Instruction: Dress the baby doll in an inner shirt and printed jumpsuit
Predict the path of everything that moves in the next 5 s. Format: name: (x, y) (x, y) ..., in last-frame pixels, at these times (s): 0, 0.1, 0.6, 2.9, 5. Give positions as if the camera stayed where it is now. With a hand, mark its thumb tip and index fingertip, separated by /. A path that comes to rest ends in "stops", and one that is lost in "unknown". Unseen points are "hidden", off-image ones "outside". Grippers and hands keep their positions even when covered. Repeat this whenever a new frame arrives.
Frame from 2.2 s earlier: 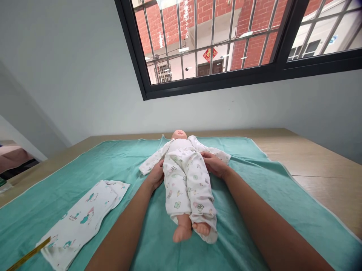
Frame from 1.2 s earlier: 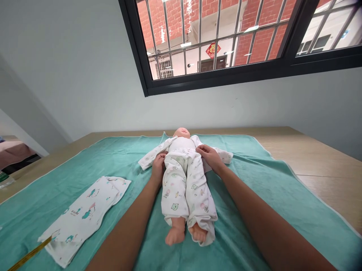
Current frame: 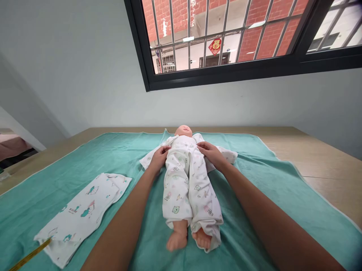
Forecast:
white printed baby pants: (188, 185) (188, 185) (188, 187) (187, 178) (185, 176)
left hand: (173, 150)/(171, 149) (174, 149)/(174, 147) (178, 145)/(173, 147) (174, 159)/(176, 157) unknown
right hand: (198, 147)/(196, 147) (197, 148)/(197, 148) (191, 147)/(195, 147) (201, 159)/(195, 154) (193, 152)/(191, 148)

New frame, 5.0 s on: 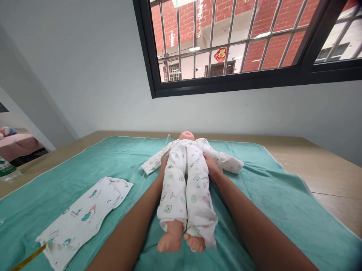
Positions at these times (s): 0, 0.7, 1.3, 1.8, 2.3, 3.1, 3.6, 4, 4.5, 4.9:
white printed baby pants: (186, 184) (188, 186) (189, 187) (190, 185) (191, 188) (191, 192) (191, 195) (191, 194) (192, 196) (194, 195)

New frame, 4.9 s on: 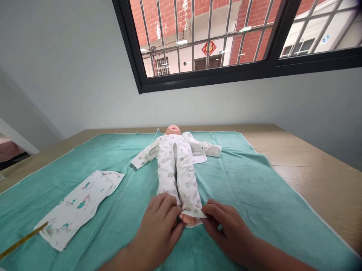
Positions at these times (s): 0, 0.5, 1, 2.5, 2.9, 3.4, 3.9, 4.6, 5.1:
white printed baby pants: (176, 175) (176, 177) (177, 180) (177, 179) (176, 178) (175, 176) (175, 177) (175, 180) (175, 182)
left hand: (181, 223)/(182, 219) (183, 219)/(187, 224) (186, 238)/(185, 243) (173, 211)/(174, 213) (163, 212)/(169, 207) (152, 215)/(162, 210) (146, 211)/(155, 206) (156, 227)/(158, 223) (153, 228)/(154, 235)
right hand: (205, 221)/(203, 223) (205, 231)/(212, 236) (203, 229)/(209, 236) (181, 180)/(177, 164) (175, 189)/(175, 196) (162, 228)/(174, 219) (169, 216)/(172, 220) (171, 231)/(171, 232) (167, 261)/(169, 257)

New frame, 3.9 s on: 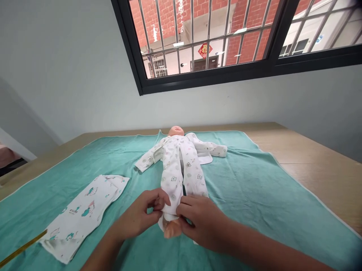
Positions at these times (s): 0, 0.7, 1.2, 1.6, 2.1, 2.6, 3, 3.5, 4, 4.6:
white printed baby pants: (183, 178) (183, 181) (183, 183) (182, 185) (185, 185) (184, 185) (185, 183) (186, 187) stops
left hand: (158, 215)/(167, 210) (168, 231)/(171, 227) (165, 232)/(167, 240) (155, 242)/(157, 246) (178, 228)/(183, 214) (166, 215)/(178, 204) (182, 190)/(184, 174) (164, 174)/(164, 168) (156, 158)/(156, 161) (152, 153)/(154, 157)
right hand: (182, 220)/(185, 224) (185, 235)/(186, 236) (183, 267)/(186, 264) (194, 263)/(189, 224) (216, 248)/(206, 249) (218, 251)/(227, 252) (189, 214)/(189, 216) (202, 173)/(197, 175) (214, 159)/(215, 157) (210, 152)/(212, 155)

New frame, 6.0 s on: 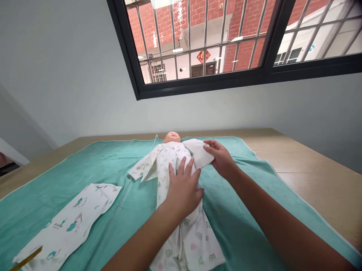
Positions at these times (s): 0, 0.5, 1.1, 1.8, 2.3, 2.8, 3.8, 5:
white printed long-sleeved baby shirt: (186, 149) (185, 150) (177, 148) (177, 150) (177, 153) (179, 152) (182, 154) (163, 158)
left hand: (202, 188)/(203, 170) (153, 175)/(155, 177) (162, 172)/(165, 168) (152, 179)/(154, 183) unknown
right hand: (206, 145)/(206, 143) (206, 163)/(211, 159) (195, 179)/(192, 182) (196, 176)/(193, 180) (200, 191)/(205, 196) (203, 170)/(215, 173) (204, 166)/(210, 172) (163, 148)/(165, 149)

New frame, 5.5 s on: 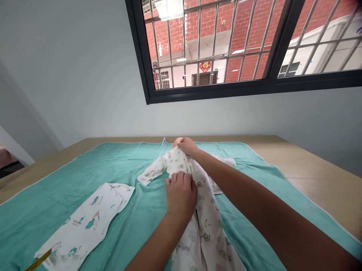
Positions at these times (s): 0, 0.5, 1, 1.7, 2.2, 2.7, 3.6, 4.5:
white printed long-sleeved baby shirt: (179, 160) (184, 160) (194, 159) (206, 162) (198, 156) (196, 161) (190, 159) (189, 159)
left hand: (189, 182)/(190, 182) (188, 185)/(190, 185) (196, 183)/(192, 195) (203, 157)/(209, 155) (196, 145)/(197, 146) (185, 146)/(187, 145) (187, 162)/(185, 153) (186, 165)/(188, 169)
right hand: (180, 146)/(178, 148) (189, 149)/(189, 147) (208, 153)/(206, 156) (213, 172)/(215, 173) (216, 173)/(212, 170) (202, 184)/(196, 183) (195, 199)/(188, 203) (195, 167)/(200, 171)

